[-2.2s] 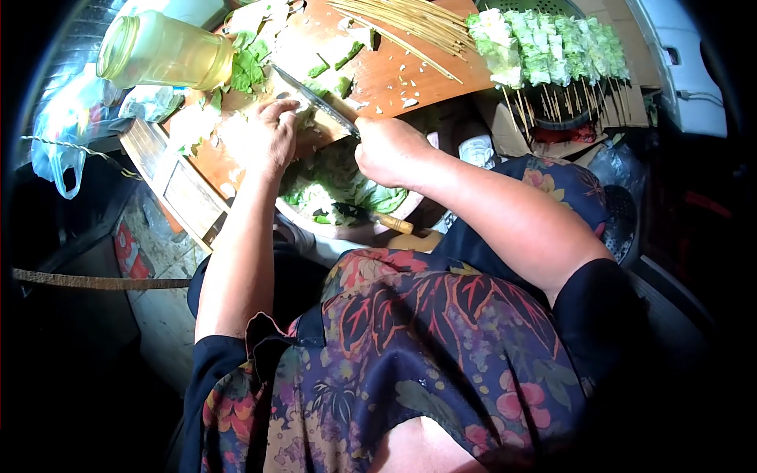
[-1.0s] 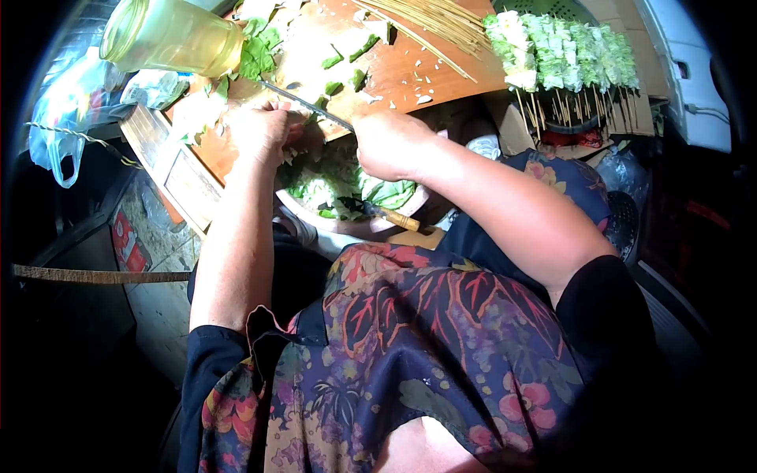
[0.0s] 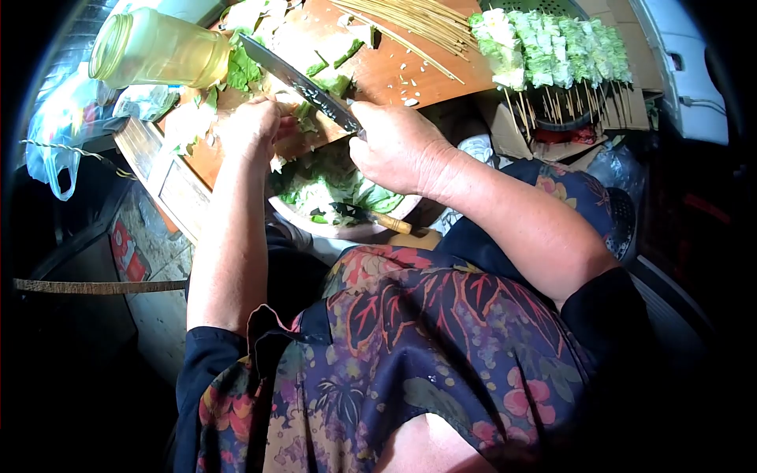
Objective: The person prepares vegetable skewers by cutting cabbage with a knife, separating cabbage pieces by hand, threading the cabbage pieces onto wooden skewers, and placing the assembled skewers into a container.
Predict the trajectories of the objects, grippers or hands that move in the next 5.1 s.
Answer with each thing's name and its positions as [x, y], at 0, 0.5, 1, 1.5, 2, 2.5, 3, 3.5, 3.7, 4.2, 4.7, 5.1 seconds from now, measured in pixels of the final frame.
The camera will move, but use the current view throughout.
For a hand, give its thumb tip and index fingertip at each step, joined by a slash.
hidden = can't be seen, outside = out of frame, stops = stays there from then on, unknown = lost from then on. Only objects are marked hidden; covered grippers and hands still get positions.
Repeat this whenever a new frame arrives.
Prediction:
cleaver with wooden handle: [312, 91] [315, 89] [341, 103] [355, 172] [361, 183] stops
wooden skewer: hidden hidden hidden hidden hidden [387, 29] [312, 114] [278, 116] [277, 117] [289, 127] [318, 101] [334, 76]
pale cabbage piece: [285, 119] [289, 121] [298, 115] [254, 82] [263, 79] [257, 84] [220, 83] [212, 80] [210, 77] [223, 85] [306, 88] [328, 70]
left hand: [287, 104]/[286, 102] [295, 110]/[289, 111] [304, 115]/[301, 114] [242, 84]/[250, 81] [248, 90]/[260, 69] [240, 91]/[255, 69] [219, 86]/[222, 80] [212, 79]/[212, 72] [218, 85]/[196, 68] [240, 93]/[218, 69] [282, 109]/[292, 67] [279, 85]/[278, 78]
right hand: [363, 139]/[366, 131] [369, 141]/[370, 130] [396, 161]/[397, 146] [416, 197]/[408, 182] [412, 64]/[420, 59] [435, 50]/[436, 47] [368, 145]/[367, 143] [348, 151]/[338, 148] [334, 155]/[335, 155] [323, 156]/[326, 162] [334, 116]/[332, 126] [358, 91]/[357, 108]

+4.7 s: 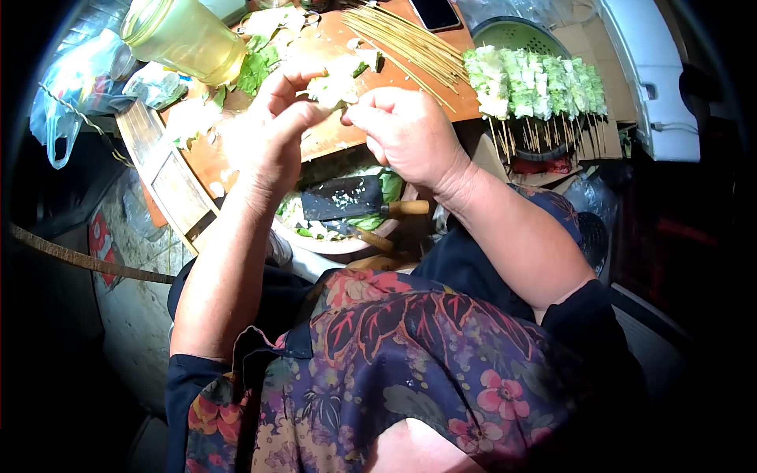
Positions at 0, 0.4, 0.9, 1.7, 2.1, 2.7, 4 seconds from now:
wooden skewer: [341, 104] [356, 85] [361, 86] [334, 121] [353, 106] [375, 82] [354, 120]
pale cabbage piece: [331, 91] [352, 79] [356, 81] [325, 116] [349, 98] [373, 76] [348, 113]
pale cabbage piece: hidden hidden [297, 100] [269, 73] [332, 81] [364, 58] [330, 96]
left hand: [308, 106]/[319, 72] [290, 93]/[288, 87] [320, 106]/[310, 105] [266, 78]/[261, 70] [302, 76]/[313, 68] [303, 74]/[305, 71] [275, 74]/[274, 69]
right hand: [353, 119]/[348, 129] [376, 100]/[372, 116] [383, 104]/[379, 124] [346, 140]/[353, 154] [367, 119]/[367, 134] [390, 102]/[386, 122] [374, 137]/[372, 147]

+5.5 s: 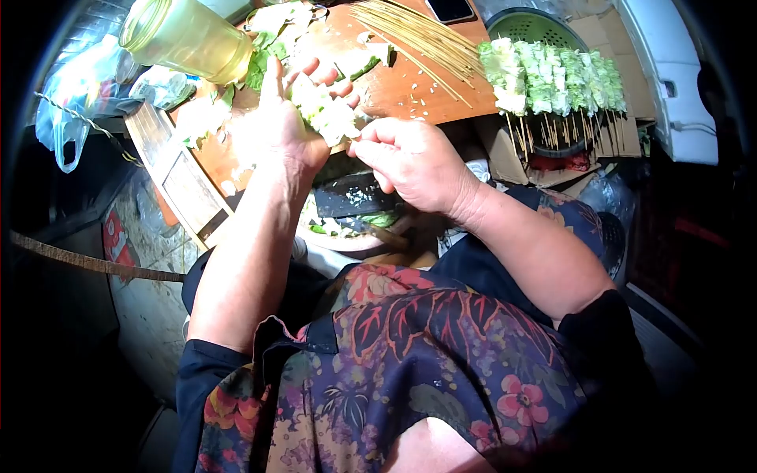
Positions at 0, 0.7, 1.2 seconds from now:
wooden skewer: [344, 134] [358, 117] [404, 70]
pale cabbage piece: [338, 125] [351, 109] [399, 63]
pale cabbage piece: [324, 111] [338, 96] [386, 47]
pale cabbage piece: [309, 96] [325, 82] [373, 32]
left hand: [276, 58]/[320, 61] [296, 53]/[331, 60] [330, 67]/[320, 64]
right hand: [360, 148]/[361, 162] [371, 126]/[367, 141] [419, 85]/[407, 101]

